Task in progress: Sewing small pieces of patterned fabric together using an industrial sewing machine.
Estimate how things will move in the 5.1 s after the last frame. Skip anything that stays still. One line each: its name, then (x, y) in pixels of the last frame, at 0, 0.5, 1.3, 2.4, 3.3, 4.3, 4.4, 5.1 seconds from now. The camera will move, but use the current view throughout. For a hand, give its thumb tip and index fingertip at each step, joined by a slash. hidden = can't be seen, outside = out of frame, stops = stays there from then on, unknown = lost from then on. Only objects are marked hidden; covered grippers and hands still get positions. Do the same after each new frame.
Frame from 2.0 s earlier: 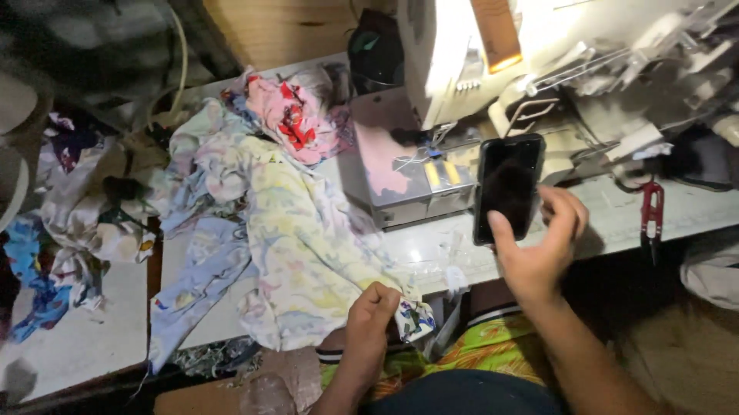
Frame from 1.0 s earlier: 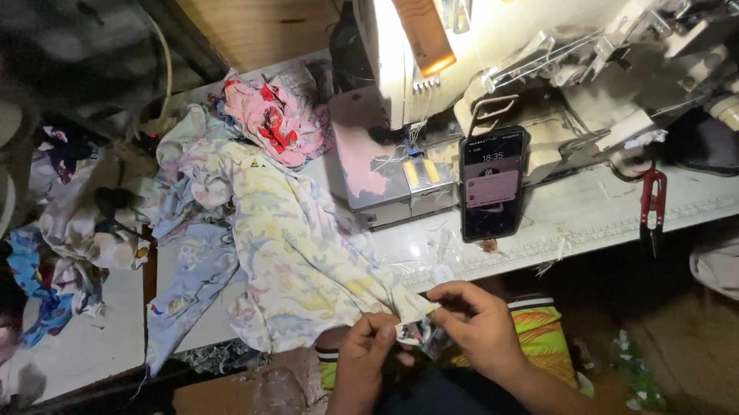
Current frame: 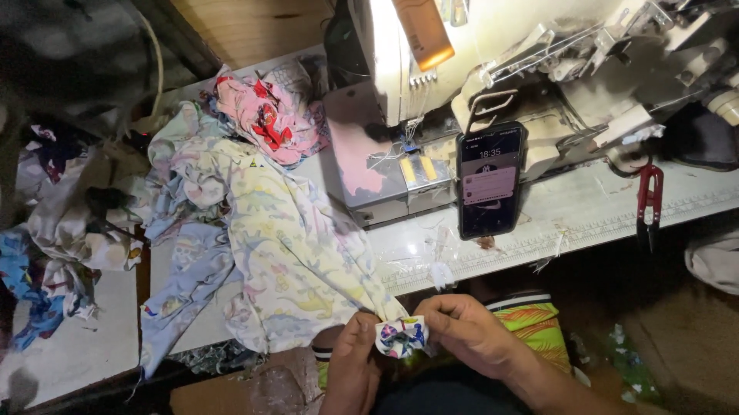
pastel dinosaur-print garment: (291, 248) (291, 248) (295, 247) (298, 248) (289, 252) (286, 254) (287, 248) (285, 193)
left hand: (368, 316)/(376, 336) (364, 316)/(378, 329) (389, 336)/(376, 332) (386, 331)/(396, 308) (388, 331)/(385, 311) (363, 342)/(365, 319) (364, 326)/(365, 314) (391, 126)/(392, 101)
right hand: (427, 319)/(419, 327) (426, 318)/(422, 329) (415, 324)/(422, 337) (425, 335)/(413, 323) (421, 326)/(408, 305) (418, 336)/(404, 306) (416, 325)/(403, 298) (429, 190)/(426, 229)

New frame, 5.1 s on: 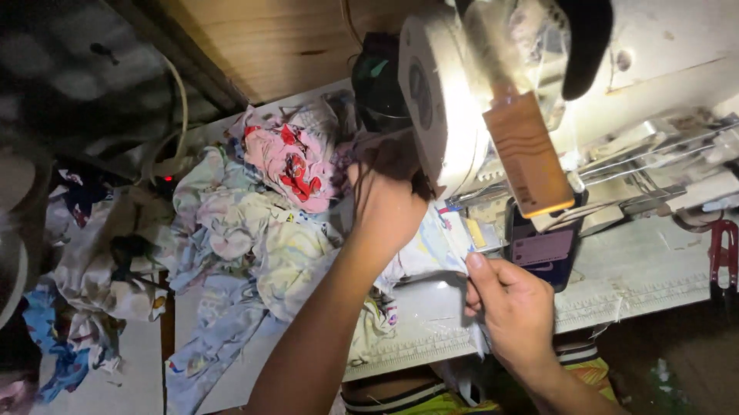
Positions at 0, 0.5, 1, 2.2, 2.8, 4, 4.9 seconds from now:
black smartphone: (543, 242) (543, 242) (543, 242) (551, 255) (557, 249) stops
pastel dinosaur-print garment: (314, 259) (305, 263) (306, 262) (343, 294) (297, 286) (338, 278) (312, 264)
left hand: (426, 182)/(427, 155) (439, 160)/(429, 134) (420, 174)/(414, 128) (394, 196)/(390, 190) (437, 252)/(426, 240) (423, 215)/(410, 215) (448, 264)/(442, 271)
right hand: (472, 258)/(469, 300) (473, 251)/(483, 277) (467, 261)/(464, 244) (516, 271)/(580, 236) (451, 266)/(447, 266) (461, 286)/(453, 275) (462, 292)/(456, 276)

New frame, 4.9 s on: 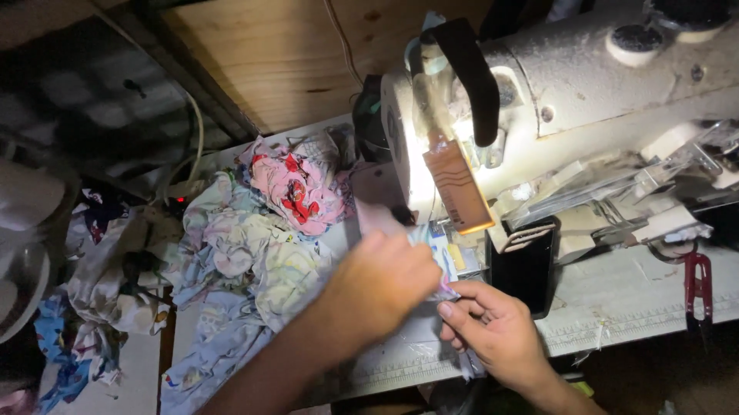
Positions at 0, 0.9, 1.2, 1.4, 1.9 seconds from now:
left hand: (428, 280)/(423, 286) (445, 291)/(434, 302) (453, 312)/(437, 326) (454, 313)/(435, 333) (431, 284)/(428, 289)
right hand: (446, 311)/(441, 296) (459, 301)/(454, 290) (456, 309)/(446, 282) (454, 307)/(449, 282) (458, 297)/(453, 282)

